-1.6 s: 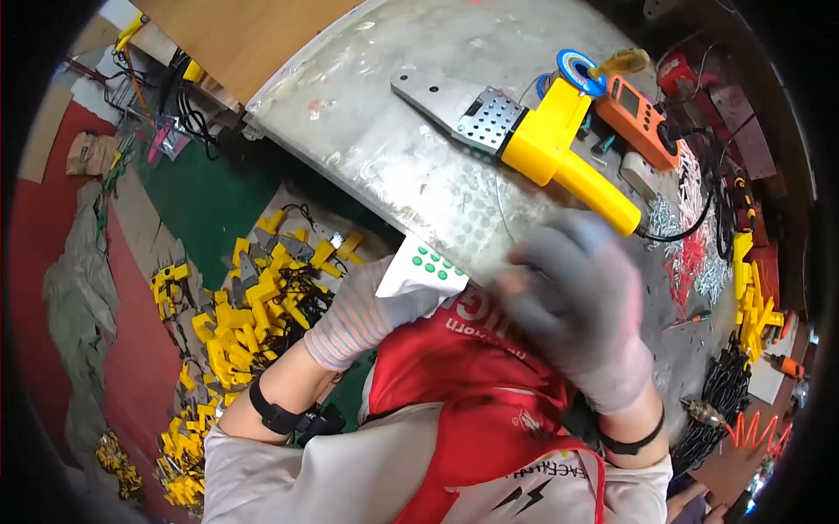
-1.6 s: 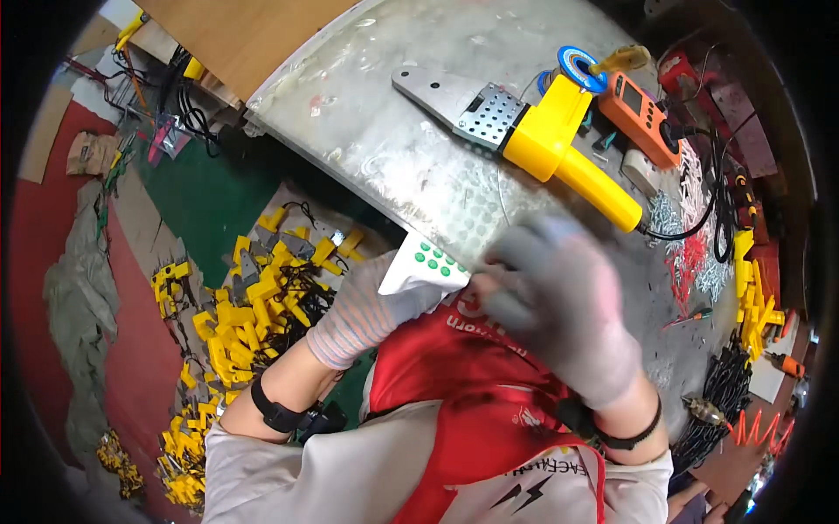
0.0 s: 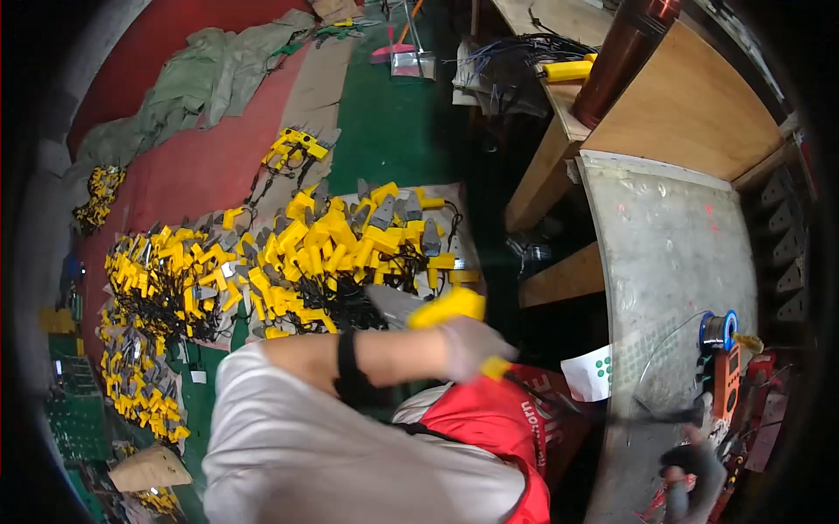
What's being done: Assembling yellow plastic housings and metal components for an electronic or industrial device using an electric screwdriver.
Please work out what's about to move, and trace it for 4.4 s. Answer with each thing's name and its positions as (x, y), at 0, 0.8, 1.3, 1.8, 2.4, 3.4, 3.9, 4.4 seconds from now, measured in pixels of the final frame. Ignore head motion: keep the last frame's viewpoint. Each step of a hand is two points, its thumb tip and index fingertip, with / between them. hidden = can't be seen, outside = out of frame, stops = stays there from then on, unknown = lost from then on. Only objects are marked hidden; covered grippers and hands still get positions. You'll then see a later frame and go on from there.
perforated metal heating plates with white wires: hidden hidden hidden hidden hidden (792, 298) (799, 271) (722, 159)
left hand: (471, 373)/(502, 362) (748, 294)/(753, 294) (716, 262)/(718, 258) (654, 252)/(672, 231) (652, 255)/(676, 234) (679, 173)/(659, 171) (727, 243)/(731, 195) (725, 163)/(703, 156)
right hand: (683, 468)/(695, 436) outside (754, 452)/(766, 427) (786, 325)/(782, 326) (800, 328)/(795, 327) (793, 290)/(798, 298) (800, 272)/(788, 264) (797, 279)/(792, 275)

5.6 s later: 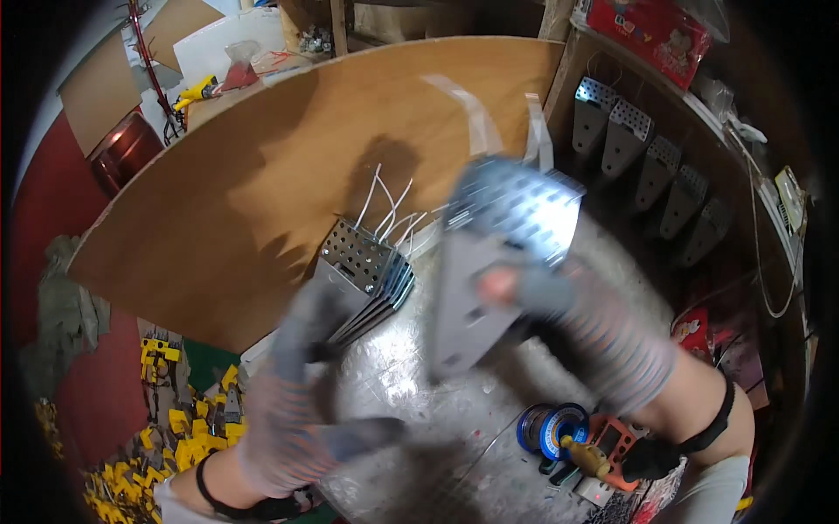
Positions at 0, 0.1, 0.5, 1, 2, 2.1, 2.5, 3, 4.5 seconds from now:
perforated metal heating plates with white wires: (496, 255) (414, 299) (310, 267) (316, 293) (333, 288) stops
perforated metal heating plates with white wires: (625, 138) (625, 138) (625, 138) (629, 139) (289, 286) (261, 270) (243, 286) (243, 292) (258, 282)
perforated metal heating plates with white wires: (591, 114) (591, 114) (591, 114) (591, 114) (591, 114) (591, 114) (591, 114) (585, 118) (505, 504)
left hand: (385, 420)/(317, 286) (441, 418)/(338, 262) (330, 330)/(299, 271) (318, 351)/(273, 291) (247, 396)/(257, 298) (237, 350)/(258, 282) (218, 342)/(235, 300) (291, 372)/(222, 337) outside/(431, 410)
right hand: (506, 279)/(467, 267) (412, 333)/(399, 290) (614, 157)/(608, 161) (606, 135)/(608, 136) (466, 273)/(454, 251) (578, 162)/(570, 166) (587, 124)/(594, 127) (591, 124)/(601, 125) outside/(486, 457)

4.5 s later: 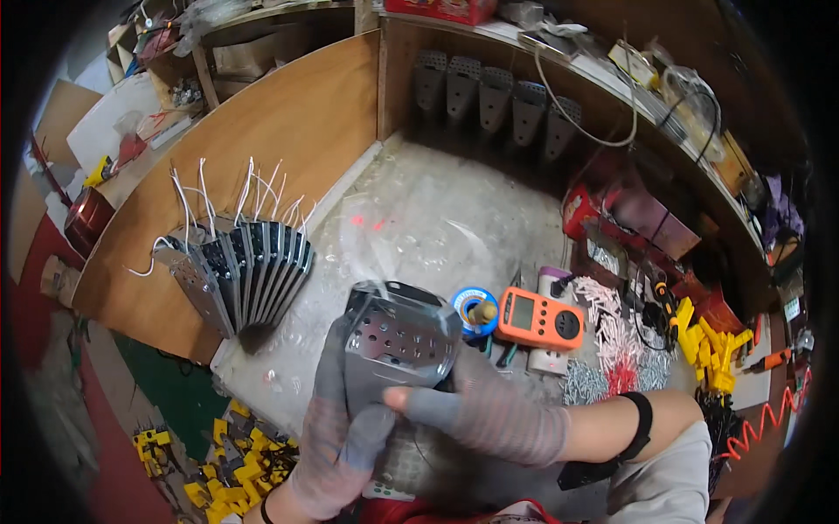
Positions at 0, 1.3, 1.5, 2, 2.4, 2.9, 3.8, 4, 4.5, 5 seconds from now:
perforated metal heating plates with white wires: (397, 354) (602, 401) (593, 409) (582, 411) (577, 411) (584, 411) (582, 442) (548, 461) (439, 460) (396, 409)
fanned stack of metal heating plates: (561, 127) (561, 127) (561, 127) (561, 127) (553, 144) (564, 163) (410, 228) (355, 272) (297, 309) (297, 318)
small yellow-handled screwdriver: hidden hidden hidden hidden hidden (315, 342) (315, 342) (315, 342) (315, 342) (300, 360)
left hand: (388, 415)/(337, 324) (379, 112)/(382, 95) (498, 182)/(489, 169) (522, 187)/(505, 170) (522, 187)/(502, 176) (518, 211)/(498, 201) (388, 280)/(373, 254) (359, 315)/(340, 282) (325, 348)/(298, 312) (300, 393)/(284, 360)
right hand: (389, 396)/(391, 343) (620, 407)/(584, 396) (611, 413)/(575, 399) (628, 404)/(586, 397) (620, 412)/(575, 408) (609, 418)/(573, 409) (594, 438)/(555, 414) (563, 448)/(519, 425) (443, 390)/(422, 353) (412, 359)/(404, 333)

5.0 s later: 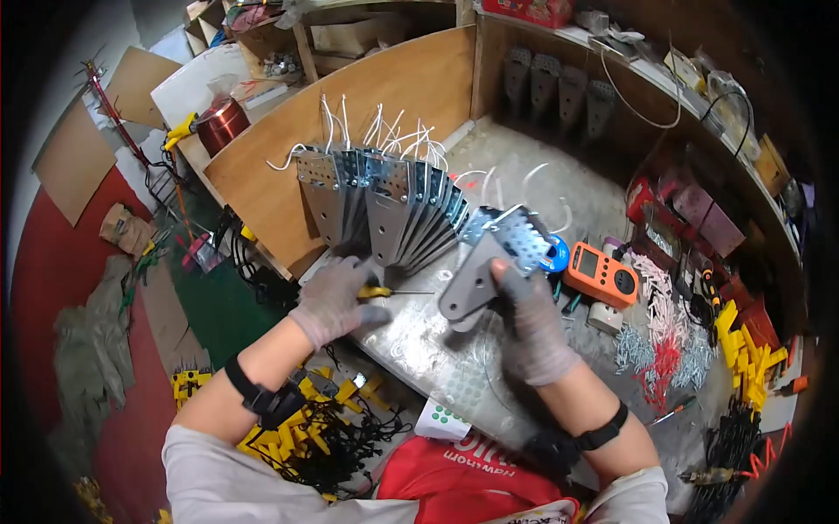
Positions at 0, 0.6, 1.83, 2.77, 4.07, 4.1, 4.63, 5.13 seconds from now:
perforated metal heating plates with white wires: (496, 262) (667, 362) (581, 444) (563, 456) hidden hidden (593, 448) (602, 457)
fanned stack of metal heating plates: (412, 214) (412, 214) (391, 216) stops
left hand: (381, 309)/(372, 277) (514, 229)/(518, 230) (432, 328)/(415, 293) (567, 469)/(609, 426) (603, 467)/(630, 442) (597, 467)/(625, 450) (621, 431)/(610, 407) (611, 447)/(616, 413)
right hand: (498, 264)/(491, 254) (689, 374)/(672, 348) (602, 462)/(608, 463) (687, 389)/(688, 384) (612, 463)/(618, 448) (612, 460)/(615, 445) (722, 345)/(724, 333) (715, 346)/(720, 338)

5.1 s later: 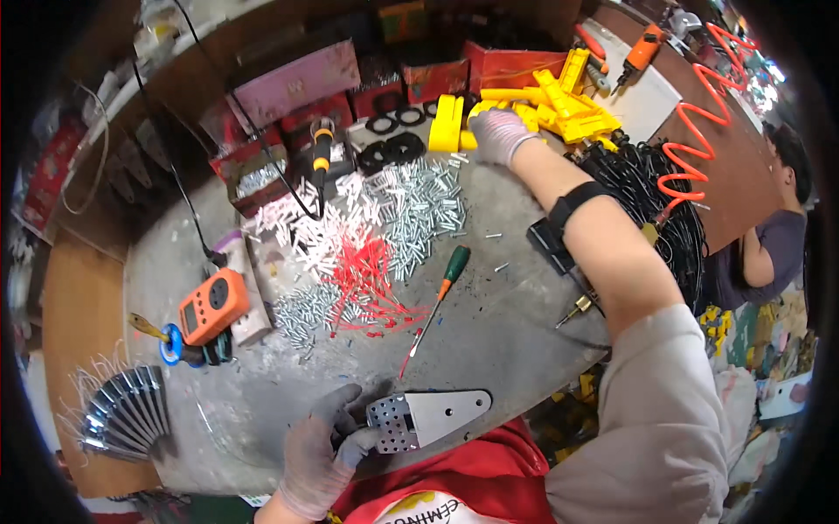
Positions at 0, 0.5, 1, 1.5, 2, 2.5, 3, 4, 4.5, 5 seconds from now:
perforated metal heating plates with white wires: (422, 418) (411, 426) (411, 426) (411, 426) (411, 426) (423, 445) (423, 449) (430, 382) (432, 385) (428, 390)
yellow plastic housing: (452, 128) (351, 400) (307, 467) (280, 460) (311, 472) (350, 465) (350, 467) (354, 465) (358, 467) (377, 460)
black plastic ring: hidden hidden hidden hidden hidden (382, 422) (384, 421) (387, 436) (387, 438) hidden
left hand: (374, 439)/(352, 399) (250, 432)/(256, 358) (278, 466)/(255, 436) (239, 456)/(216, 424) (297, 451)/(282, 404) (395, 452)/(377, 406) (395, 447)/(390, 392) (392, 424)/(396, 414) (391, 426)/(395, 415) (382, 422)/(385, 414)
right hand: (481, 149)/(482, 134) (402, 422)/(386, 395) (501, 239)/(504, 228) (500, 264)/(495, 251) (455, 414)/(449, 406) (396, 428)/(393, 417) (400, 423)/(399, 419) (429, 438)/(412, 424) (418, 443)/(413, 431) (436, 442)/(427, 423)

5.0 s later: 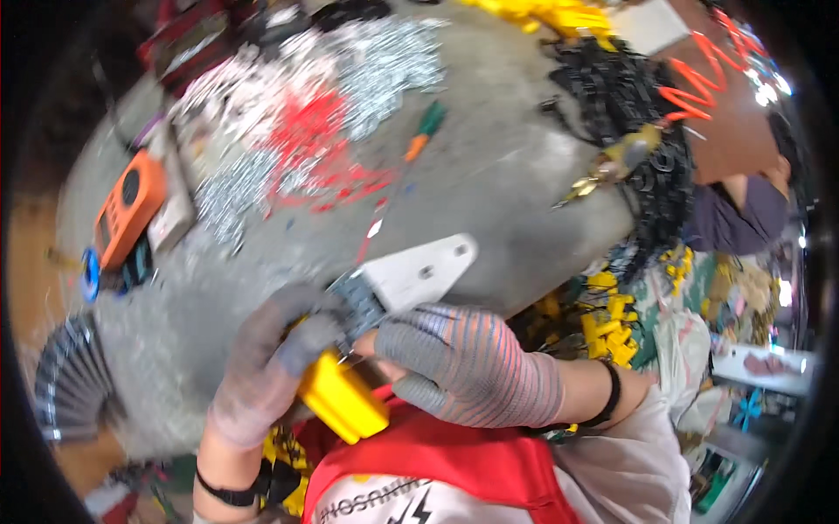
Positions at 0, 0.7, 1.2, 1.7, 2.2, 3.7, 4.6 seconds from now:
perforated metal heating plates with white wires: (393, 284) (395, 301) (388, 292) (391, 290) (392, 310) hidden hidden
yellow plastic housing: (336, 389) (337, 398) (339, 393) (344, 392) (341, 396) (412, 357) (335, 311)
gold electric screwdriver with coiled orange cord: (619, 160) (628, 185) (498, 247) (496, 248) (484, 223) (646, 149) (646, 149)
black plastic ring: hidden hidden (351, 352) (357, 349) (338, 325) hidden hidden
left hand: (336, 331)/(339, 318) (332, 335)/(335, 328) (345, 326)/(349, 321) (351, 322)/(356, 316) (369, 361)/(348, 312) (319, 378)/(308, 294) (319, 415)/(250, 337)
right hand: (410, 354)/(397, 328) (648, 168)/(619, 134) (542, 196)/(499, 176) (537, 197)/(494, 181) (526, 169)/(484, 159) (444, 334)/(415, 262) (707, 157)/(681, 140)

